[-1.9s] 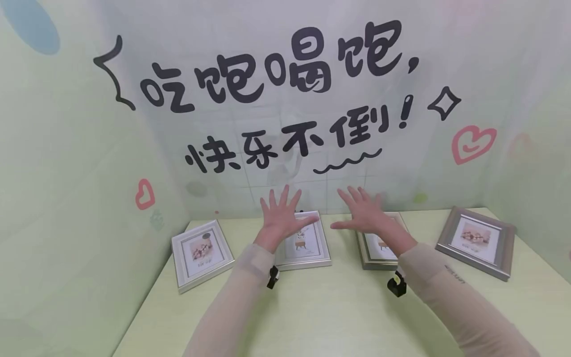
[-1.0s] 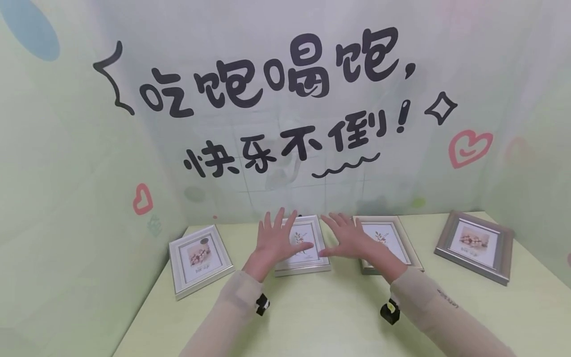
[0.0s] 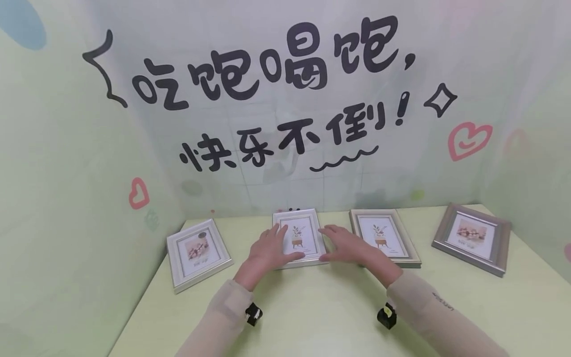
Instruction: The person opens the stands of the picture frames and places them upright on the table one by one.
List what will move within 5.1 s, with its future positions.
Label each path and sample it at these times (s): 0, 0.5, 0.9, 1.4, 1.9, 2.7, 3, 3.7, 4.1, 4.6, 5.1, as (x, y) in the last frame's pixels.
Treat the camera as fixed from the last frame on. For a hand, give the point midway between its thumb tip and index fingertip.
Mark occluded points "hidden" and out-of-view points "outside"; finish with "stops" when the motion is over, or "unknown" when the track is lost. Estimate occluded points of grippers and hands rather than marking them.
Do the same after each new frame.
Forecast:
silver-white picture frame with plant print: (298, 237) (298, 237) (297, 237) (298, 237) (297, 238) (294, 230) (297, 223) (295, 223) (296, 225) (293, 226) (290, 228)
left hand: (287, 238) (280, 248) (273, 252) (269, 255) (269, 252) (267, 244) (267, 238) (263, 235) (263, 233) (261, 231) (258, 225)

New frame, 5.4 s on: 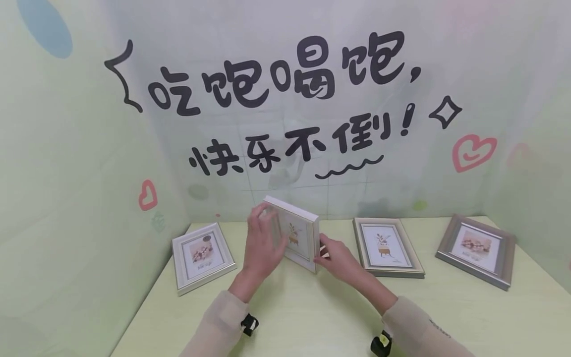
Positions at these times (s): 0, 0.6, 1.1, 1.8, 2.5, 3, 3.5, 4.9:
silver-white picture frame with plant print: (294, 234) (290, 235) (288, 238) stops
left hand: (272, 221) (299, 228) (293, 227) (282, 231) (274, 230) stops
right hand: (304, 249) (301, 254) (296, 258) (290, 259) (276, 230) (278, 231) (279, 231) (290, 261)

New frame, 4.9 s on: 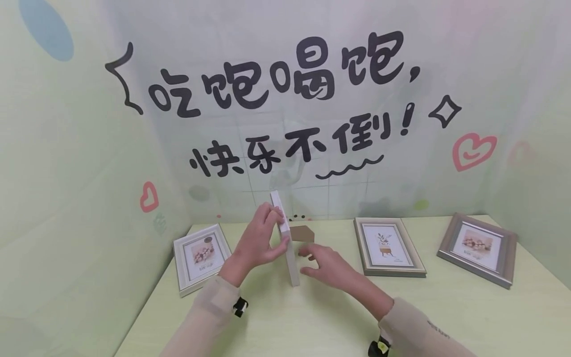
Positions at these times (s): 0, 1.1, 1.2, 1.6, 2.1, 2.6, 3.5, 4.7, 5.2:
silver-white picture frame with plant print: (286, 238) (285, 239) (284, 239) (287, 237) (281, 231) (278, 227) (285, 225) stops
right hand: (292, 262) (286, 272) (286, 272) (295, 265) (301, 246) (295, 235) (297, 235) (373, 238) (410, 263)

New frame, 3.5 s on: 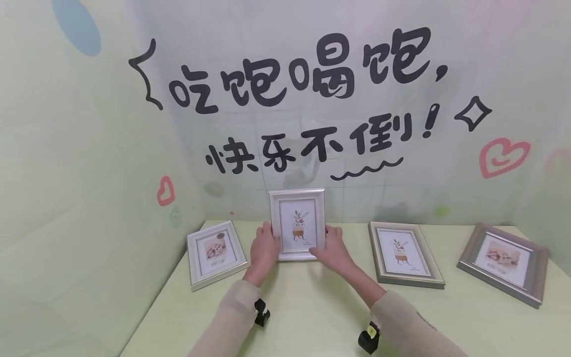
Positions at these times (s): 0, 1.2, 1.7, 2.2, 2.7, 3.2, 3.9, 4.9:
champagne-gold picture frame with plant print: (402, 254) (402, 254) (402, 254) (401, 254) (402, 255) (402, 251) (401, 240) (399, 246)
left hand: (268, 231) (353, 252) (376, 276) (372, 272) (371, 272) (369, 273) (361, 260) (353, 256)
right hand: (310, 236) (389, 242) (427, 271) (426, 284) (426, 278) (429, 276) (421, 274) (416, 282)

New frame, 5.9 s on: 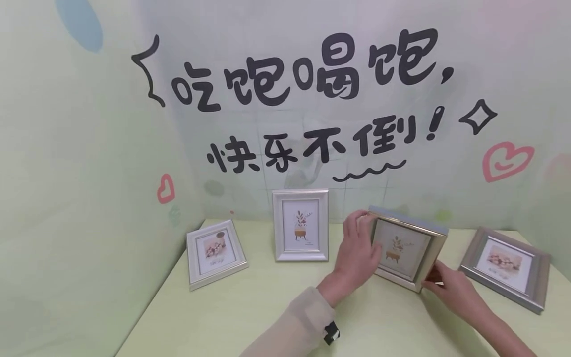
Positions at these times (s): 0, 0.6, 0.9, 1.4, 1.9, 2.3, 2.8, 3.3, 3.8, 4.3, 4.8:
champagne-gold picture frame with plant print: (401, 250) (395, 250) (390, 250) (386, 251) (377, 250) (376, 249) (377, 249) (378, 250) (378, 250) (381, 249) (386, 247)
left hand: (369, 231) (399, 240) (402, 246) (390, 245) (375, 245) (371, 244) (372, 243) (372, 243) (370, 235) (353, 225) (352, 233)
right hand: (412, 277) (405, 279) (400, 285) (394, 285) (373, 246) (370, 238) (370, 238) (376, 269) (373, 273) (378, 270) (396, 268)

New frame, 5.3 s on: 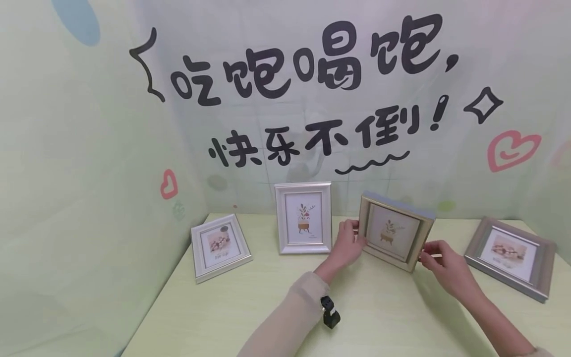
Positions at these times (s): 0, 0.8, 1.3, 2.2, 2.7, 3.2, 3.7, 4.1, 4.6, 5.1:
champagne-gold picture frame with plant print: (393, 232) (382, 217) stops
left hand: (356, 231) (354, 229) (350, 223) (298, 216) (252, 231) (210, 248) (194, 270) (189, 266) (189, 272) (193, 267)
right hand: (412, 250) (389, 225) (401, 222) (311, 227) (265, 248) (241, 251) (237, 254) (241, 252) (242, 258) (249, 257)

